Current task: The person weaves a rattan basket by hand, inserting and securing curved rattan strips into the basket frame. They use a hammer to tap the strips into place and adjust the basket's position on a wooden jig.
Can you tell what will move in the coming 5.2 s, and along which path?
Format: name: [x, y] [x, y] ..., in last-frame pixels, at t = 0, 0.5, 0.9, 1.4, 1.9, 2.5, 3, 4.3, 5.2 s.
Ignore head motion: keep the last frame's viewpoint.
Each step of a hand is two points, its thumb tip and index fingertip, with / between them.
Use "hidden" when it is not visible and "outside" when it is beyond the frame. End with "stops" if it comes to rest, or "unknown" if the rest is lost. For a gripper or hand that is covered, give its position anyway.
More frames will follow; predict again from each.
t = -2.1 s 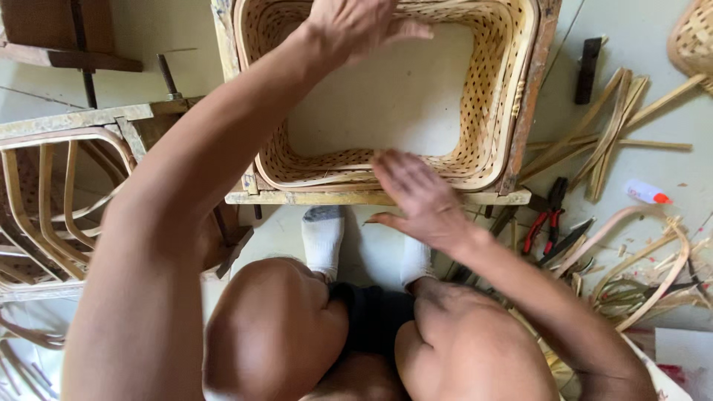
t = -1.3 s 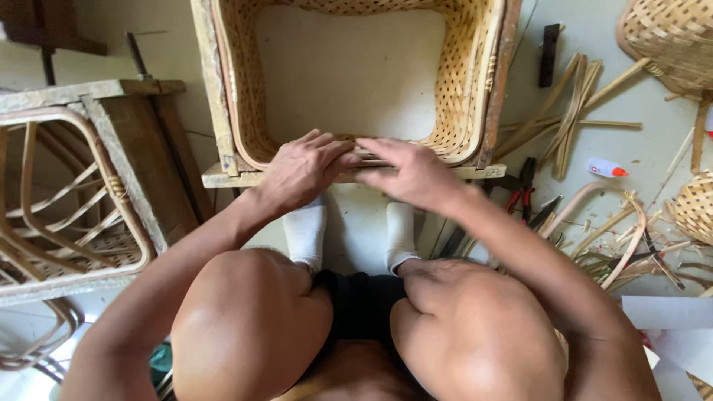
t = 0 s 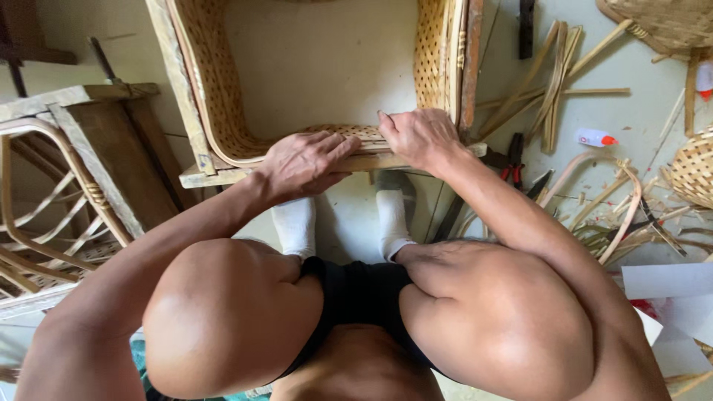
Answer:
woven basket in wooden jig: [323, 61] [323, 61] [323, 61] [323, 61] [323, 61] [323, 61] [323, 61] [337, 60] [337, 57]
left hand: [345, 177]/[352, 143] [352, 178]/[361, 127] [205, 96]/[168, 64] [210, 108]/[198, 79] [207, 107]/[207, 85] [218, 137]/[177, 106] [242, 303]/[239, 297] [296, 178]/[291, 148] [371, 175]/[376, 130]
right hand: [382, 117]/[396, 136] [386, 114]/[394, 130] [348, 88]/[345, 92] [297, 134]/[316, 139] [190, 74]/[218, 83] [376, 69]/[380, 50] [445, 97]/[434, 88] [494, 156]/[518, 127] [609, 77]/[604, 88]

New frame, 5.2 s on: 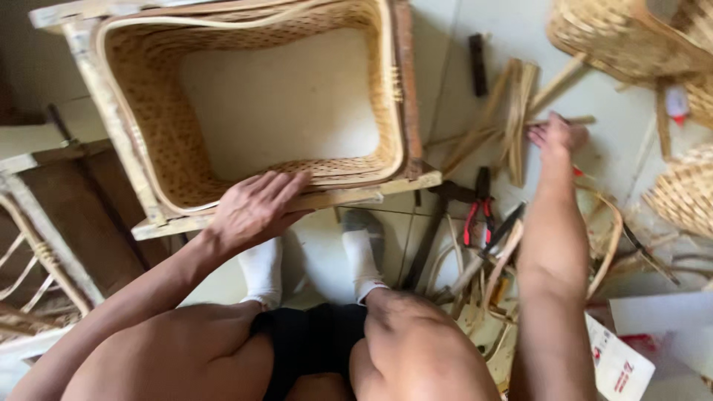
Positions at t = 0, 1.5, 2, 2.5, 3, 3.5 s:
dark-handled hammer: [430, 232] [430, 232] [459, 224] [431, 202] [461, 182] [404, 261]
left hand: [303, 213]/[300, 172] [357, 181]/[354, 180] [358, 183]/[360, 176] [360, 185]/[358, 181] [304, 216]/[291, 157] [305, 216]/[297, 185]
right hand: [549, 101]/[548, 110] [440, 210]/[453, 206] [450, 229]/[448, 230] [424, 216]/[426, 207] [453, 194]/[455, 192] [361, 326]/[370, 327]

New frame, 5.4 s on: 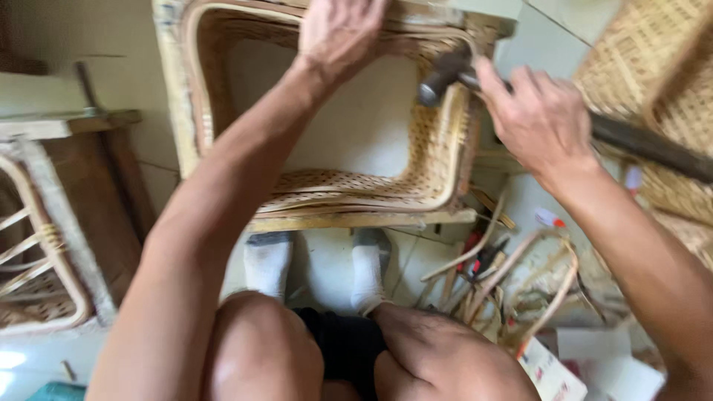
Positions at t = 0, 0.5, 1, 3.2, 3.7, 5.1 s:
woven basket in wooden jig: [329, 117] [329, 117] [329, 117] [308, 136] [308, 134] [301, 126]
dark-handled hammer: [524, 98] [510, 279] [413, 259] [394, 261] stops
left hand: [408, 55]/outside [400, 76]/[374, 44] [345, 236]/[350, 203] [184, 140]/[147, 113] [190, 140]/[144, 108] [190, 168]/[183, 138]
right hand: [487, 88]/[483, 63] [493, 271]/[489, 271] [395, 255]/[402, 248] [199, 71]/[213, 73] [214, 84]/[193, 68] [525, 71]/[523, 74]

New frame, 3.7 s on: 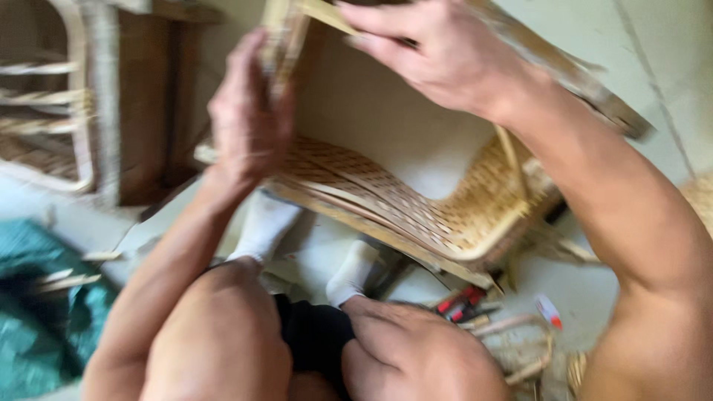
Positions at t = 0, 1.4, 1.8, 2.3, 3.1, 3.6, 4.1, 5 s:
woven basket in wooden jig: [407, 134] [399, 113] [403, 96] [439, 129] [413, 131] [419, 150] [448, 149] [426, 129]
long curved rattan strip: [468, 78] [481, 71] stops
long curved rattan strip: hidden hidden [588, 234] [616, 294] [542, 151] [458, 132] [432, 152] [487, 147]
left hand: [285, 79]/[258, 25] [271, 110]/[277, 71] [269, 117]/[276, 87] [279, 139]/[278, 96] [291, 113]/[267, 75] [286, 121]/[264, 78] [282, 130]/[297, 97] [346, 221]/[376, 171]
right hand: [354, 46]/[340, 14] [678, 197]/[671, 196] [587, 237]/[589, 236] outside [398, 334]/[400, 309] [390, 111]/[379, 77] [352, 148]/[333, 118] [508, 279]/[516, 273]

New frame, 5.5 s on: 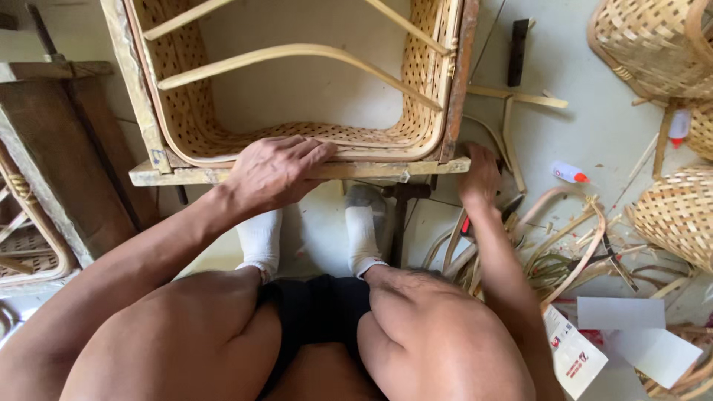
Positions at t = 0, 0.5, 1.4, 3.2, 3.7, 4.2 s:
woven basket in wooden jig: [301, 67] [301, 67] [301, 67] hidden hidden [289, 36]
short curved rattan strip: [515, 97] [566, 136] [442, 92] [411, 53] [428, 51] [428, 51]
short curved rattan strip: hidden hidden hidden [506, 58] [518, 90] [478, 77]
left hand: [323, 178]/[329, 144] [321, 182]/[329, 155] [269, 157]/[273, 91] unknown
right hand: [465, 160]/[471, 145] [591, 73]/[610, 34] outside outside [525, 111]/[528, 104] outside/[514, 10]

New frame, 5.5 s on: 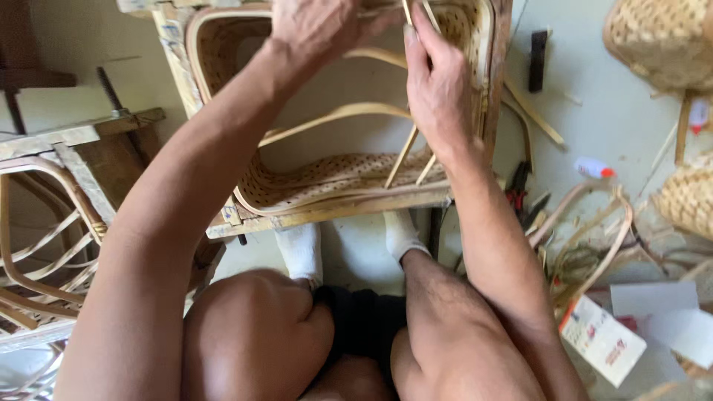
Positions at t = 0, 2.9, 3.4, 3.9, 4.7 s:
woven basket in wooden jig: [340, 109] [343, 117] [368, 103] [352, 109] [352, 109]
short curved rattan strip: [533, 111] hidden [501, 106] [483, 122] [407, 125]
left hand: [391, 20]/outside [324, 7]/outside [322, 22]/outside unknown

